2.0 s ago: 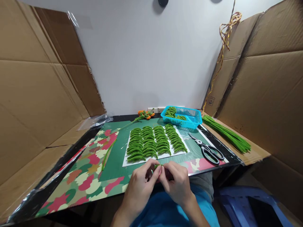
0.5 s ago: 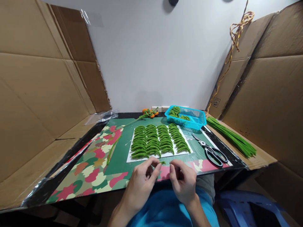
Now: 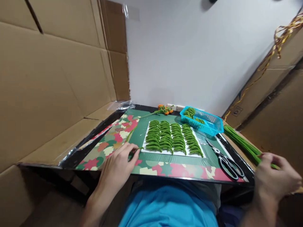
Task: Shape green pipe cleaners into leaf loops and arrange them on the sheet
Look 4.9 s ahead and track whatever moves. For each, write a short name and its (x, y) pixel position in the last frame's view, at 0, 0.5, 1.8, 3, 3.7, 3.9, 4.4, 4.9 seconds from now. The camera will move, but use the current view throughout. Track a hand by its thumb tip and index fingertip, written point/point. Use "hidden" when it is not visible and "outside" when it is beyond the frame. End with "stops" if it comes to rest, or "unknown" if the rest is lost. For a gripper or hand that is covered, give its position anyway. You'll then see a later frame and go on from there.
small folded green pipe cleaner piece: (139, 149) (130, 152) (134, 149) stops
long green pipe cleaner: hidden hidden (237, 165) (210, 164) (216, 170) (216, 170) (216, 170) (213, 168)
left hand: (138, 150)/(138, 152) (133, 152)/(130, 149) (179, 150)/(181, 132) (196, 175)/(197, 182) (196, 176)/(195, 186) (197, 182)/(193, 186) (195, 168)/(189, 172) (194, 164)/(189, 170)
right hand: (264, 155)/(259, 153) (252, 143)/(256, 151) (232, 162)/(243, 154) (217, 157)/(197, 159) (245, 173)/(202, 166) (244, 176)/(200, 166) (245, 182)/(201, 165) (227, 168)/(202, 162)

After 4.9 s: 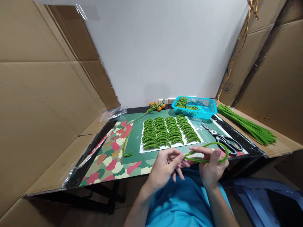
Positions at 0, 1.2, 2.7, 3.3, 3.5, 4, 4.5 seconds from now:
long green pipe cleaner: (206, 153) (199, 151) (197, 146) (195, 149) stops
left hand: (187, 154)/(186, 160) (177, 147)/(175, 155) (176, 146)/(175, 154) stops
right hand: (219, 149)/(196, 150) (209, 158)/(208, 147) (225, 149)/(217, 141) (220, 148)/(218, 144) (220, 148)/(219, 144) (217, 148)/(218, 142) (218, 148)/(216, 143)

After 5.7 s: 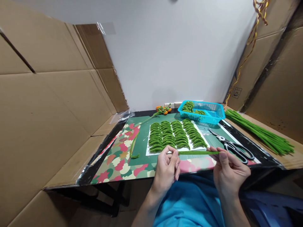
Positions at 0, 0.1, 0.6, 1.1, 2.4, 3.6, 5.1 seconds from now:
long green pipe cleaner: (197, 153) (197, 153) (197, 152) (197, 154) (201, 158) (197, 162) (192, 164)
left hand: (180, 149)/(177, 157) (180, 149)/(177, 157) (180, 149)/(177, 157) (177, 148)/(176, 154) (186, 157)/(194, 153) (187, 156)/(186, 161) (192, 161)/(191, 166)
right hand: (221, 150)/(220, 149) (221, 151)/(219, 149) (218, 150)/(218, 146) (206, 155)/(206, 153) (193, 159)/(191, 156) (200, 162)/(199, 162) (196, 164)/(193, 162)

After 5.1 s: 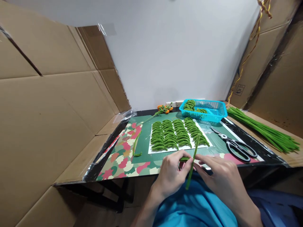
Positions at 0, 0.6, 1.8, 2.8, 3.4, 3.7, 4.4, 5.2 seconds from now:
long green pipe cleaner: (193, 161) (194, 158) (187, 160) (190, 160) (188, 158) (187, 157) (189, 157) (191, 159)
left hand: (193, 159)/(193, 163) (194, 155)/(193, 160) (188, 157)/(186, 158) (192, 163)/(191, 161) (190, 158)/(188, 159) (189, 157)/(189, 157) (188, 157)/(190, 162) (190, 156)/(192, 160)
right hand: (197, 161)/(194, 159) (200, 160)/(194, 156) (201, 169)/(184, 164) (202, 167)/(190, 166) (199, 160)/(188, 160) (202, 161)/(188, 158) (196, 159)/(187, 160) (204, 165)/(189, 159)

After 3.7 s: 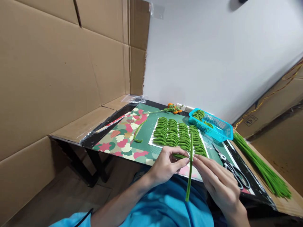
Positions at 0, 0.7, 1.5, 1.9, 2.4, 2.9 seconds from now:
left hand: (194, 160)/(191, 161) (194, 160)/(192, 165) (194, 160)/(193, 164) (190, 163)/(193, 169) (195, 158)/(194, 159) (193, 163)/(192, 172)
right hand: (203, 169)/(193, 161) (199, 165)/(192, 163) (205, 173)/(194, 162) (198, 164)/(191, 168) (205, 164)/(199, 158) (201, 172)/(193, 165)

